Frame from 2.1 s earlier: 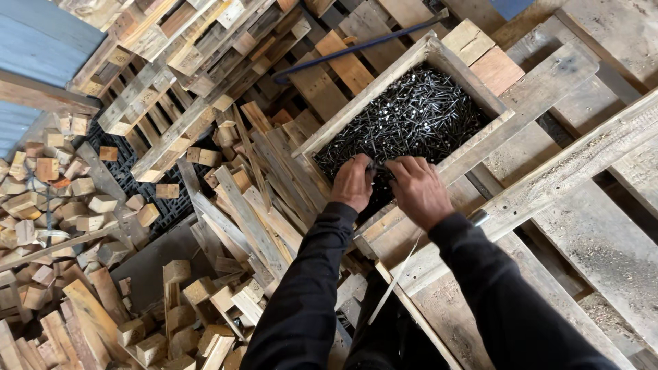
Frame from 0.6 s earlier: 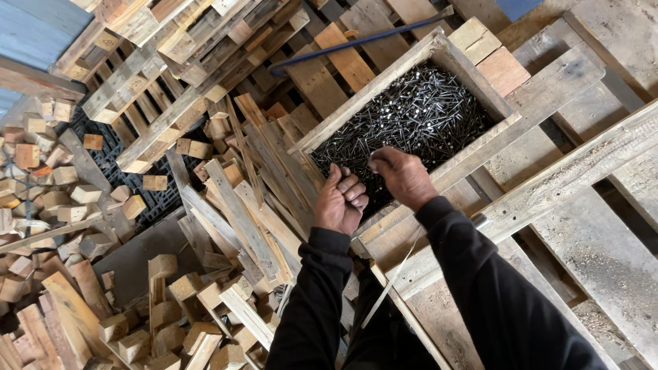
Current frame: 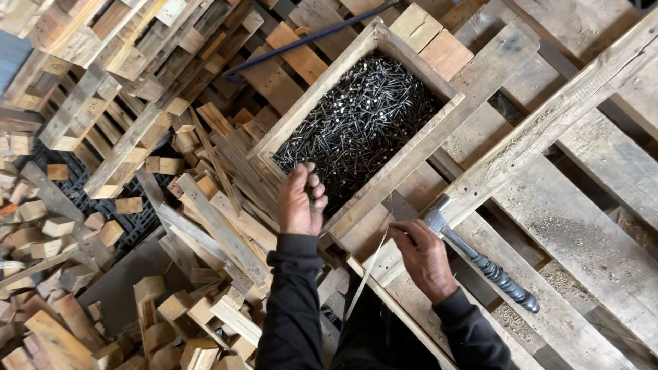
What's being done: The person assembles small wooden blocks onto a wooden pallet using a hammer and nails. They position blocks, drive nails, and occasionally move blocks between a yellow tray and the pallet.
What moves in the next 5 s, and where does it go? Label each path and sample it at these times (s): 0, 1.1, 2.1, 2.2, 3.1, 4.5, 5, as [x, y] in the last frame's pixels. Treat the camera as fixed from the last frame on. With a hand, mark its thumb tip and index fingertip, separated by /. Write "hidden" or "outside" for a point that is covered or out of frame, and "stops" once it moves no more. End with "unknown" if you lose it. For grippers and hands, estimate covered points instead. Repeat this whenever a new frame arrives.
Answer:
claw hammer: [478, 257] [484, 284] outside outside outside outside outside
handful of nails: [308, 190] [337, 215] outside outside outside outside hidden
left hand: [306, 165]/[315, 170] [342, 194]/[347, 193] outside outside outside outside outside
right hand: [392, 230]/[390, 224] [475, 312]/[494, 297] outside outside outside outside outside

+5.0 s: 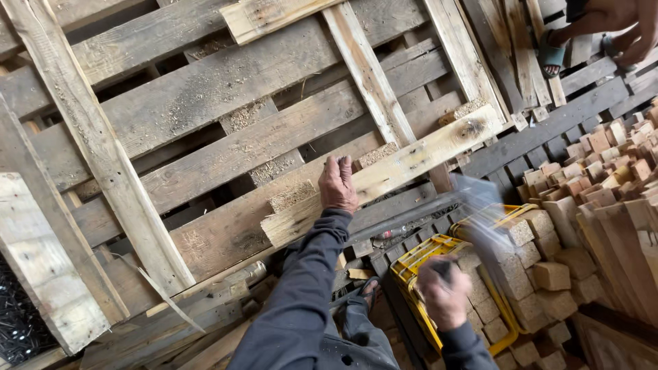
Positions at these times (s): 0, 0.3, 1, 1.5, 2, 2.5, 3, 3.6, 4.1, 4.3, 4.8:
claw hammer: [468, 231] [598, 290] [598, 271] [407, 209] [352, 173] [373, 172] [365, 171] [335, 174] [322, 160] stops
pale plank with attached blocks: [386, 173] [386, 173] [386, 173] [386, 173] [386, 173] [377, 170] [368, 171] [369, 170] [369, 170] [359, 175] [370, 171]
left hand: [350, 155]/[347, 159] [344, 153]/[343, 160] [333, 152]/[334, 147] [337, 142]/[336, 146] [262, 231]/[253, 198] [298, 240]/[275, 194] [287, 245]/[269, 190] [288, 229]/[277, 241] [280, 223]/[264, 221] [277, 224]/[264, 223] [274, 227]/[265, 222]
right hand: [435, 271]/[428, 264] [553, 271]/[525, 279] [535, 280]/[481, 248] [407, 243]/[405, 257] [344, 216]/[352, 216] [350, 207]/[356, 207] [347, 204]/[355, 199] [348, 225]/[364, 206] [318, 255]/[315, 231] [309, 236]/[318, 207] [300, 227]/[289, 185]

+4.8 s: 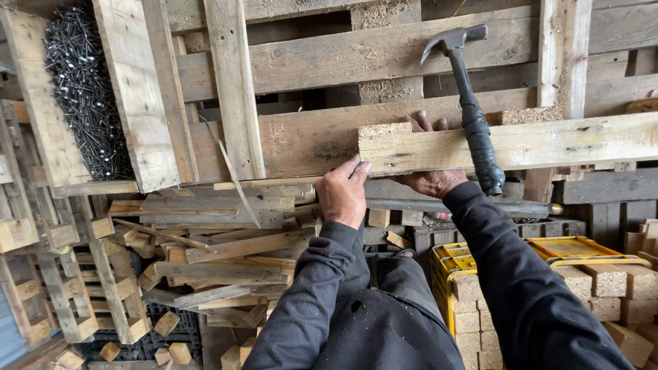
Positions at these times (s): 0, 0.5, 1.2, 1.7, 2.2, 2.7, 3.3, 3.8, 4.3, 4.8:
claw hammer: [470, 105] [470, 105] [470, 105] [470, 105] [482, 103] [450, 216] [445, 213] [463, 235] [639, 296] outside
handful of nails: hidden hidden hidden [300, 180] [347, 179] [366, 198] [393, 149] [399, 165] hidden hidden
pale plank with attached blocks: [519, 144] [510, 145] [517, 146] [542, 141] stops
left hand: [367, 164]/[357, 156] [370, 183]/[364, 129] [371, 183]/[367, 132] [293, 162]/[304, 158] [338, 157]/[351, 149] [357, 173]/[364, 173] [414, 148]/[412, 142] [415, 168]/[415, 159] [377, 121]/[378, 122] [335, 110]/[341, 110]
right hand: [388, 177]/[396, 127] [390, 178]/[396, 130] [388, 178]/[397, 127] [424, 247]/[421, 209] [480, 143]/[504, 140] [436, 259]/[438, 260] [434, 247]/[431, 256] [443, 278]/[438, 283] [511, 314]/[495, 288] [563, 303]/[531, 270]

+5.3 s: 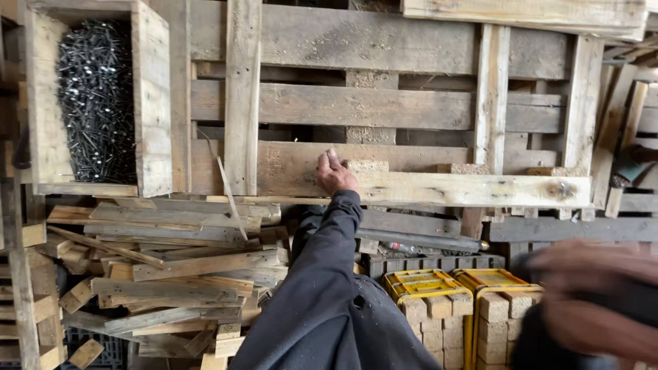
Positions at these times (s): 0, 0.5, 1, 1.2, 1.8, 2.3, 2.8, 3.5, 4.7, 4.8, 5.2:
claw hammer: [617, 298] [444, 223] [408, 232] [404, 224] [400, 225] [389, 215] [396, 210] [495, 176] [313, 60] [298, 66] [287, 95]
handful of nails: hidden hidden [331, 185] [338, 186] [350, 171] hidden hidden hidden hidden hidden hidden
left hand: [328, 141]/[333, 143] [326, 147]/[320, 143] [331, 160]/[336, 162] [342, 168]/[346, 168] [363, 166]/[363, 167] [368, 171]/[365, 165] [326, 158]/[322, 156] [323, 158]/[321, 154] [223, 105]/[230, 109] [157, 85]/[164, 91] [241, 105]/[226, 83]
right hand: [541, 293]/[503, 275] [428, 271]/[428, 273] [404, 268]/[403, 278] [396, 256]/[394, 260] [393, 255]/[390, 263] [390, 255]/[387, 254] [407, 246]/[407, 251] [462, 238]/[457, 245] [308, 106]/[324, 98] [291, 104]/[306, 93] [358, 157]/[356, 149]

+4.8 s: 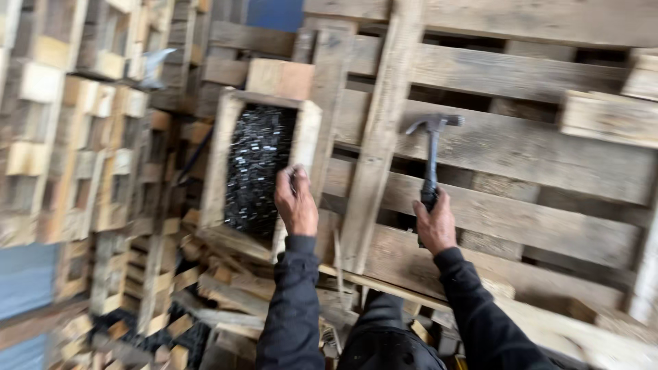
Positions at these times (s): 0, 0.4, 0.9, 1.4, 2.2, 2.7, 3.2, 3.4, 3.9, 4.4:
claw hammer: [432, 164] [414, 190] stops
pale plank with attached blocks: [571, 334] [571, 334] [600, 358] outside outside outside outside outside hidden hidden
left hand: [304, 171]/[307, 175] [372, 200]/[364, 180] [556, 356]/[524, 320] outside outside outside outside outside outside outside
right hand: [416, 199]/[432, 188] [480, 273]/[478, 261] outside outside outside outside outside outside outside outside

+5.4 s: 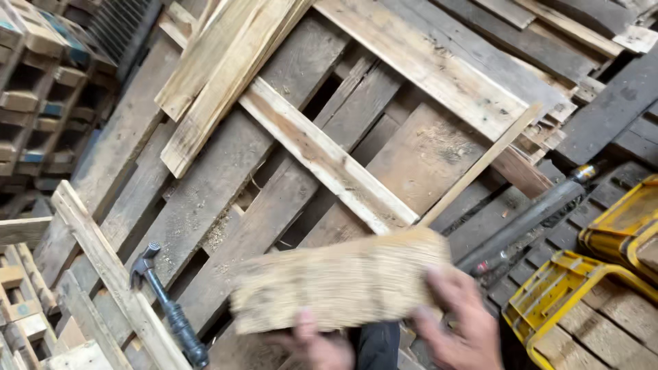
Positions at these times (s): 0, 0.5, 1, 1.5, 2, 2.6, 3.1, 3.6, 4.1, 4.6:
stack of three chipboard blocks: [339, 283] [323, 248] hidden hidden hidden hidden hidden hidden hidden hidden
chipboard block: [602, 368] [602, 368] [602, 368] [602, 368] [595, 363] [594, 364] outside outside outside outside
chipboard block: [625, 337] [625, 337] [625, 337] [625, 337] [625, 337] [625, 337] [625, 337] [625, 337] [615, 341] [591, 351]
left hand: [314, 309]/[265, 314] outside/[389, 348] outside/[573, 367] [593, 357]/[623, 332] [600, 366]/[627, 342] outside/[617, 339] outside/[632, 358] [645, 356]/outside [614, 344]/[656, 328] outside/[585, 323]
right hand: [428, 313]/[438, 277] [407, 333]/[408, 304] outside outside outside outside outside outside outside outside

